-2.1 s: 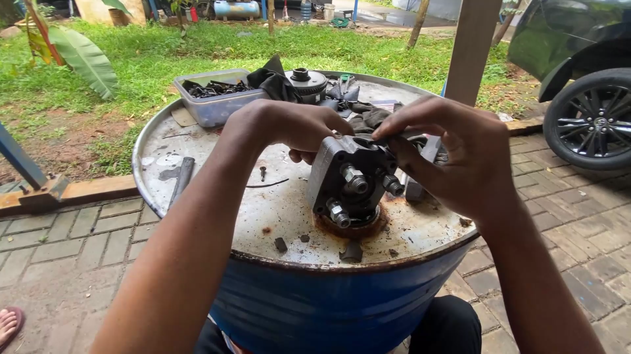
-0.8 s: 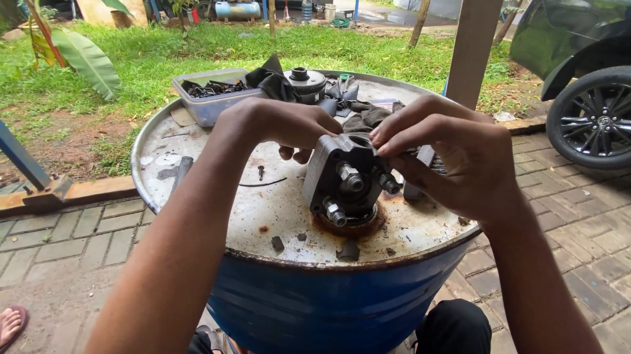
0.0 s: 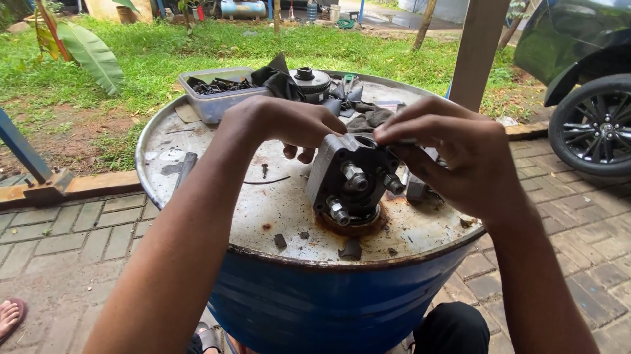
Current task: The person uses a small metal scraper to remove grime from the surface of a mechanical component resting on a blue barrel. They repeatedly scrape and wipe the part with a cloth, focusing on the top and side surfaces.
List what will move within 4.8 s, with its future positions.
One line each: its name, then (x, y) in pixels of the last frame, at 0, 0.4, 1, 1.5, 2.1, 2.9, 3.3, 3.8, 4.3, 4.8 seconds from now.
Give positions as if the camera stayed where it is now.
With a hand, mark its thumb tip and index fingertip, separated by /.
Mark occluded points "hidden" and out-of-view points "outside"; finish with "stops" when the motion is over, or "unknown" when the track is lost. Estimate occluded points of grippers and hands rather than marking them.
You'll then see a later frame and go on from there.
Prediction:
small flat gray scraper: (399, 143) (384, 142) (393, 161) (391, 151) (398, 160) (398, 148) (402, 150) (409, 141) (402, 142) (407, 133)
left hand: (308, 145)/(332, 154) (318, 143)/(329, 153) (323, 146)/(330, 157) (331, 148)/(330, 159) (341, 149)/(329, 158) (345, 150)/(329, 157) (345, 150)/(330, 158) (324, 145)/(331, 158) (322, 145)/(331, 157) (338, 149)/(329, 158)
right hand: (390, 154)/(382, 136) (389, 150)/(378, 134) (399, 169)/(385, 156) (390, 164)/(379, 143) (400, 168)/(391, 156) (390, 166)/(377, 139) (399, 161)/(395, 132) (402, 145)/(407, 139) (397, 157)/(398, 137) (405, 138)/(413, 124)

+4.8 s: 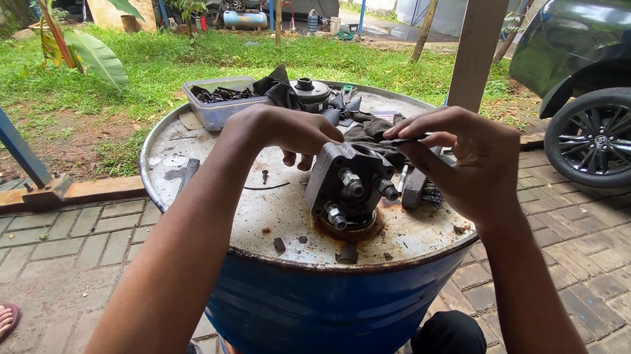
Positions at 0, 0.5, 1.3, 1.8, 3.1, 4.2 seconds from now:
small flat gray scraper: (400, 141) (395, 155) (394, 150) (383, 152) (383, 154) (389, 155)
left hand: (336, 156)/(327, 165) (339, 156)/(332, 168) (300, 156)/(334, 149) (299, 151)/(321, 145) (314, 154)/(331, 131) (316, 153)/(326, 153)
right hand: (399, 146)/(406, 132) (387, 162)/(384, 151) (388, 163)/(384, 148) (385, 169)/(379, 150) stops

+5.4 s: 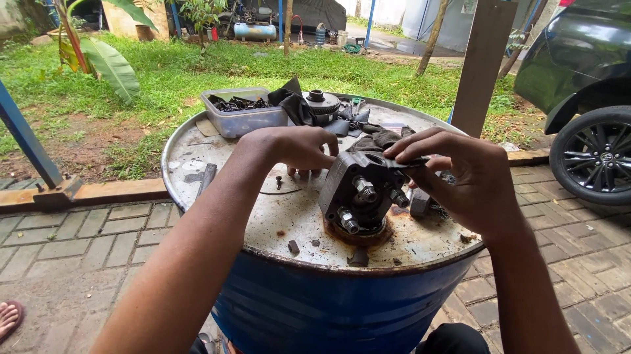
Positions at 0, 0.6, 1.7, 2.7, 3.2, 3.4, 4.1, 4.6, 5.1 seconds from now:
right hand: (403, 172)/(401, 161) (400, 175)/(397, 160) (397, 181)/(392, 160) (398, 180)/(392, 159) (405, 181)/(396, 162) (397, 177)/(389, 158) (398, 176)/(390, 155) (401, 186)/(392, 164) (398, 178)/(388, 156)

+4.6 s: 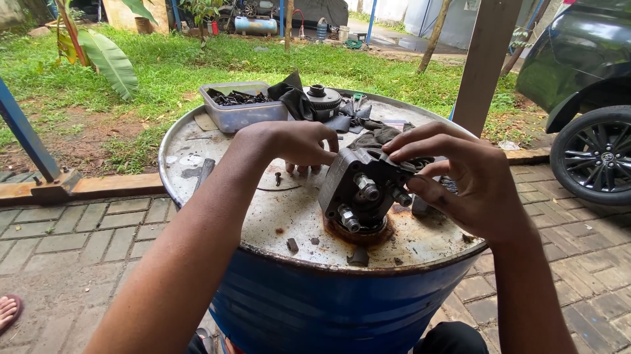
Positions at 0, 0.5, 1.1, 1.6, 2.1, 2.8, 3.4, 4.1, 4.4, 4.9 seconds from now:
right hand: (405, 184)/(396, 161) (401, 175)/(391, 153) (401, 185)/(390, 161) (409, 175)/(399, 160) (417, 171)/(410, 160) (411, 179)/(407, 167) (406, 176)/(399, 158) (405, 178)/(398, 159) stops

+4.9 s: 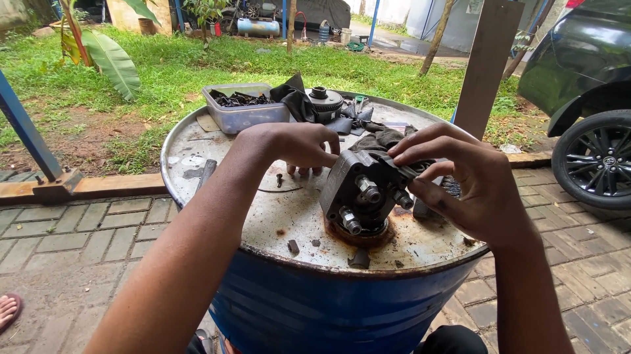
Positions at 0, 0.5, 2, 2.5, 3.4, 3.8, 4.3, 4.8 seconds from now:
right hand: (407, 185)/(398, 164) (412, 185)/(401, 166) (412, 180)/(401, 166) (403, 182)/(398, 162) (418, 183)/(407, 167) (416, 185)/(405, 167) (406, 188)/(402, 163) (417, 179)/(417, 166)

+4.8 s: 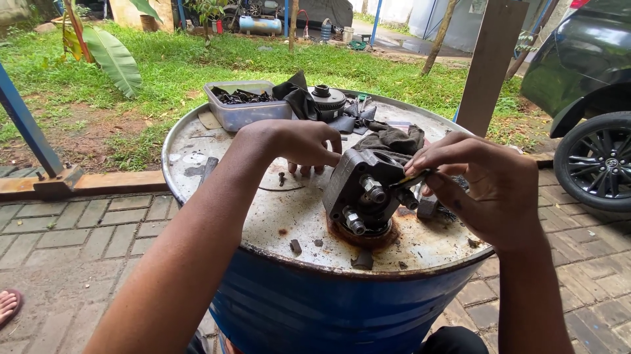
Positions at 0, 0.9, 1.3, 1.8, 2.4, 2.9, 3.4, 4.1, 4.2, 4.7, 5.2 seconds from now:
small flat gray scraper: (411, 178) (408, 166) (405, 165) (404, 169) (402, 164) (403, 170) stops
right hand: (424, 180)/(424, 167) (413, 177)/(417, 167) (411, 178)/(413, 164) (410, 187)/(412, 171) (411, 179)/(410, 167) (412, 185)/(411, 172) (412, 185)/(413, 172) (415, 183)/(413, 172) (414, 181)/(412, 171) (419, 180)/(415, 169) (421, 177)/(419, 168)

